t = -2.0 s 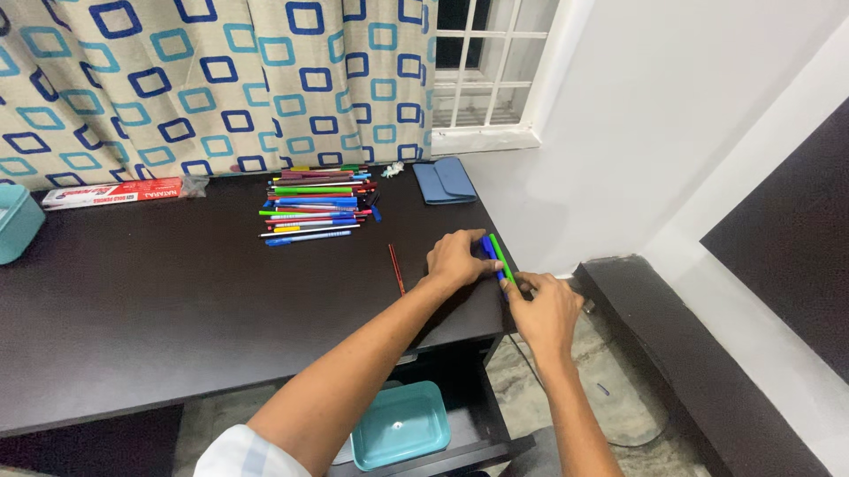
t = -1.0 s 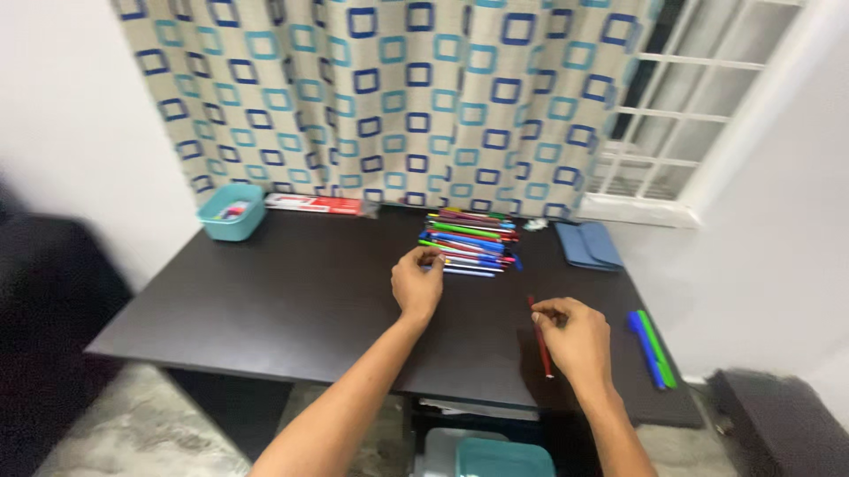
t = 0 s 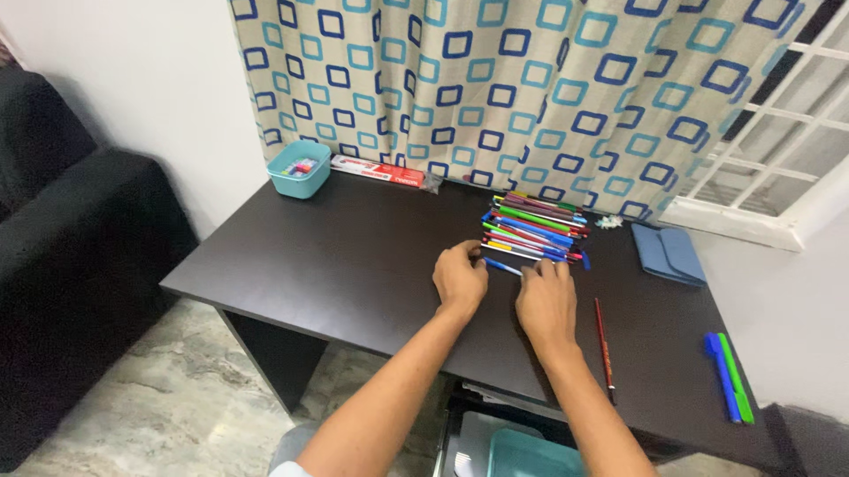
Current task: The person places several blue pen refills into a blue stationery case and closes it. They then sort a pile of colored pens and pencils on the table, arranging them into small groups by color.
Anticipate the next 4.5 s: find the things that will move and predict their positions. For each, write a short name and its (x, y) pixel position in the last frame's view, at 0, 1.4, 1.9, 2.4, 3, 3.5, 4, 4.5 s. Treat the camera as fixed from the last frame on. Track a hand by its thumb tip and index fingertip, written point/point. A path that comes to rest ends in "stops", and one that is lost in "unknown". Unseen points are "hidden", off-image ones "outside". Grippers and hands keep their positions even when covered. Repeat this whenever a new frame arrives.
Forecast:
light blue pen with blue cap: (515, 272) (344, 270) (276, 256) (280, 256) (271, 258) stops
left hand: (480, 262)/(478, 244) (339, 251)/(340, 241) (269, 250)/(278, 237) (277, 245)/(277, 236) (367, 224)/(370, 213) (498, 256)/(499, 249) (490, 254)/(485, 248) (489, 258)/(483, 246)
right hand: (524, 278)/(526, 268) (335, 269)/(337, 260) (270, 256)/(276, 245) (287, 235)/(294, 237) (369, 248)/(369, 252) (540, 252)/(540, 246) (567, 276)/(567, 265) (559, 279)/(552, 277)

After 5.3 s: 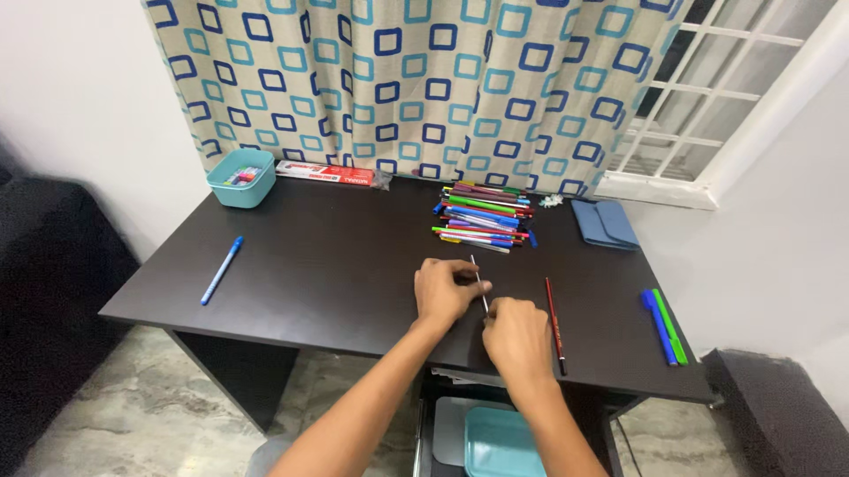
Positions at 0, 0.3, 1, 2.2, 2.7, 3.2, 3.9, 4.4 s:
silver pencil: (480, 288) (490, 296) (500, 303) (495, 299) stops
white pen with dark blue cap: (480, 238) (480, 238) (480, 238) (480, 238) (480, 238) (463, 228) (419, 248) (313, 251)
left hand: (487, 285)/(476, 270) (508, 296)/(498, 284) (506, 282)/(495, 279) (463, 245)/(454, 251) (434, 225)/(429, 228) (434, 224)/(429, 228) (362, 227)/(358, 228) (225, 242)/(221, 237)
right hand: (491, 315)/(493, 314) (526, 302)/(531, 301) (543, 299)/(552, 289) (559, 283)/(562, 281) (481, 240)/(482, 228) (481, 231)/(470, 223) (424, 244)/(443, 215) (324, 248)/(337, 230)

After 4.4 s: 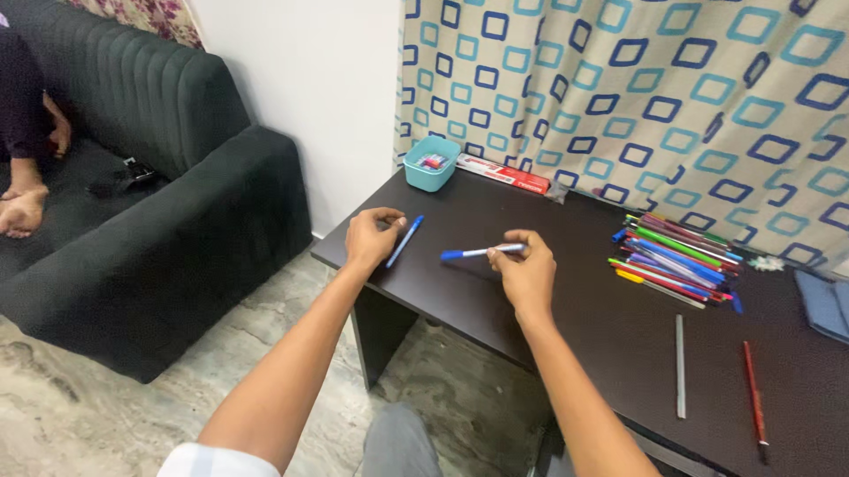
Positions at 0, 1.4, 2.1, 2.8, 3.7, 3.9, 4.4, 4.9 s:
white pen with dark blue cap: (483, 252) (408, 248) stops
pen with yellow cap: (661, 289) (661, 289) (661, 289) (661, 289) (661, 289) (642, 275) (584, 306) (576, 314)
left hand: (403, 220)/(399, 214) (414, 231)/(408, 227) (407, 217)/(400, 218) (587, 263)/(583, 256) (611, 289)/(601, 289) (612, 281)/(602, 281) (589, 286)/(577, 265) (578, 303)/(577, 286)
right hand: (492, 252)/(508, 237) (415, 244)/(420, 231) (430, 252)/(432, 240) (613, 287)/(609, 277) (659, 289)/(654, 283) (669, 289)/(661, 278) (585, 321)/(588, 306) (571, 317)/(581, 312)

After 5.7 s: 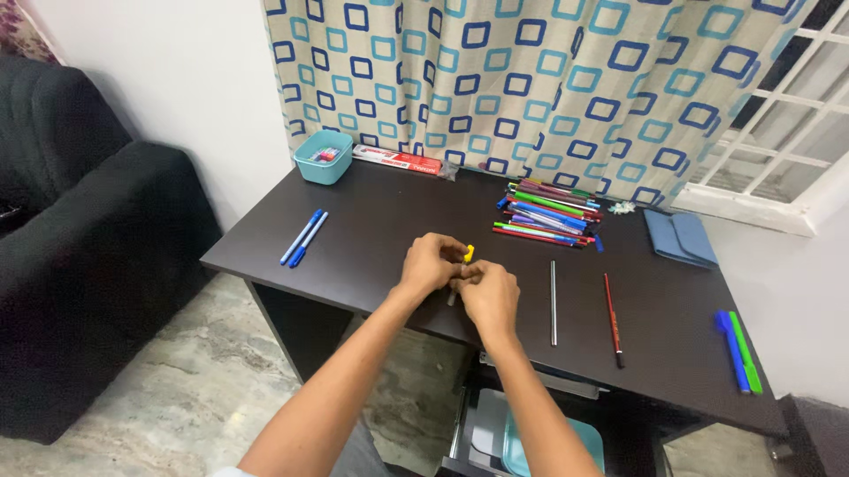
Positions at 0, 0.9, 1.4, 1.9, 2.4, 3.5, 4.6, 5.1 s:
pen with yellow cap: (460, 274) (389, 254) (386, 257) stops
red pencil: (536, 238) (536, 238) (536, 238) (536, 238) (540, 238) (659, 233) (661, 328) (621, 315)
left hand: (461, 267)/(462, 249) (389, 251)/(388, 246) (392, 240)/(389, 235) (499, 240)/(496, 234) (501, 239)/(493, 227) (528, 228)/(520, 227) (610, 312)/(612, 278) (607, 328)/(610, 280)
right hand: (453, 281)/(464, 273) (383, 262)/(390, 263) (394, 258)/(400, 258) (536, 249)/(538, 243) (557, 247)/(553, 244) (661, 247)/(666, 224) (652, 307)/(658, 296) (625, 313)/(629, 308)

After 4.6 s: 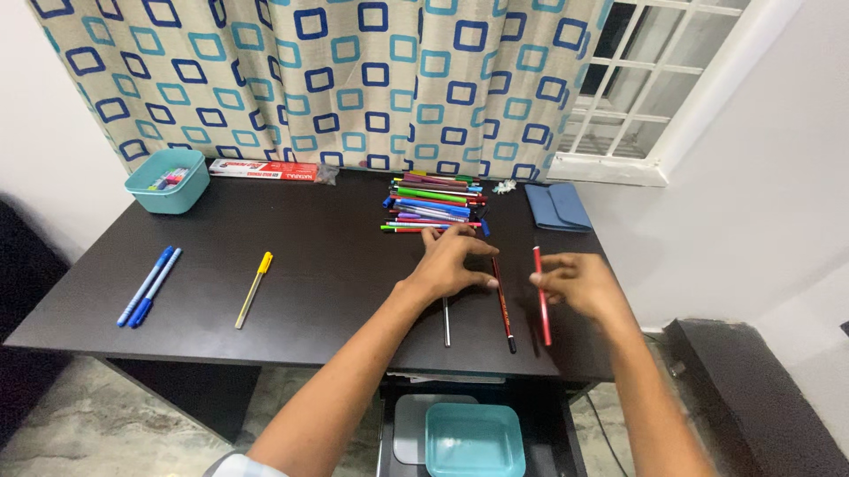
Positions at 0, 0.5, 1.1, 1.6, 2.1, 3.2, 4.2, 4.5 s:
red pencil: (541, 295) (507, 289) (508, 304) stops
red pencil with black end: (427, 231) (427, 231) (427, 231) (427, 231) hidden (412, 228) (583, 283) (608, 261)
left hand: (495, 290)/(493, 255) (496, 305)/(494, 257) (503, 306)/(493, 264) (508, 305)/(495, 263) (443, 230)/(431, 214) (381, 227)/(379, 216) (452, 248)/(450, 242) (497, 275)/(495, 264)
right hand: (532, 276)/(539, 262) (513, 285)/(517, 280) (506, 296)/(513, 291) (511, 293)/(515, 287) (522, 282)/(522, 283) (425, 229)/(427, 224) (579, 280)/(572, 256) (590, 259)/(583, 249)

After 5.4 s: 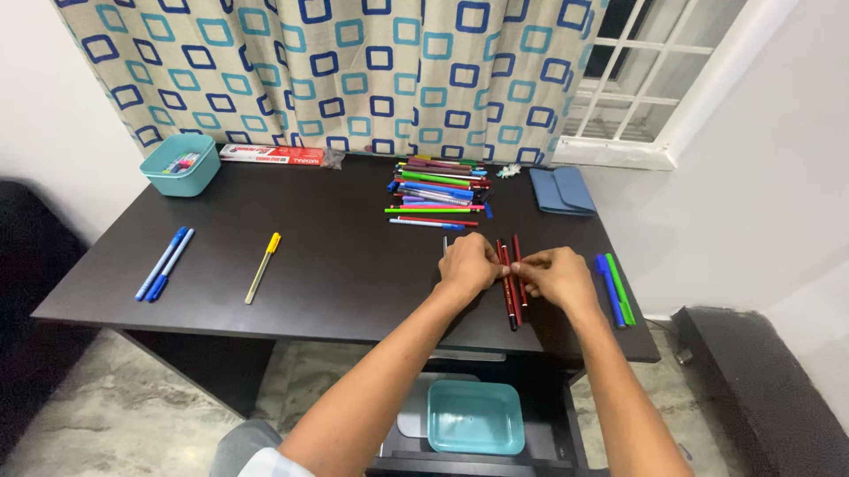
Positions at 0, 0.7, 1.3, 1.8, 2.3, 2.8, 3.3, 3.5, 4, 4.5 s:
red pencil with black end: (520, 276) (510, 284) (508, 284) (497, 291) stops
red pencil: (438, 221) (438, 221) (438, 221) (438, 221) (438, 221) (429, 218) (463, 214) (479, 212) (483, 267) (489, 255)
left hand: (510, 272)/(492, 271) (503, 267)/(493, 266) (501, 268)/(493, 265) (464, 226)/(456, 227) (379, 216)/(376, 218) (379, 218)/(377, 222) (381, 216)/(378, 218) (405, 223)/(401, 220) (444, 278)/(429, 267) (442, 276)/(428, 266)
right hand: (517, 267)/(525, 266) (515, 280)/(519, 279) (513, 292)/(520, 277) (514, 276)/(520, 266) (453, 214)/(447, 204) (432, 214)/(426, 207) (446, 201)/(429, 179) (473, 217)/(472, 176) (476, 267)/(468, 244) (477, 254)/(486, 226)

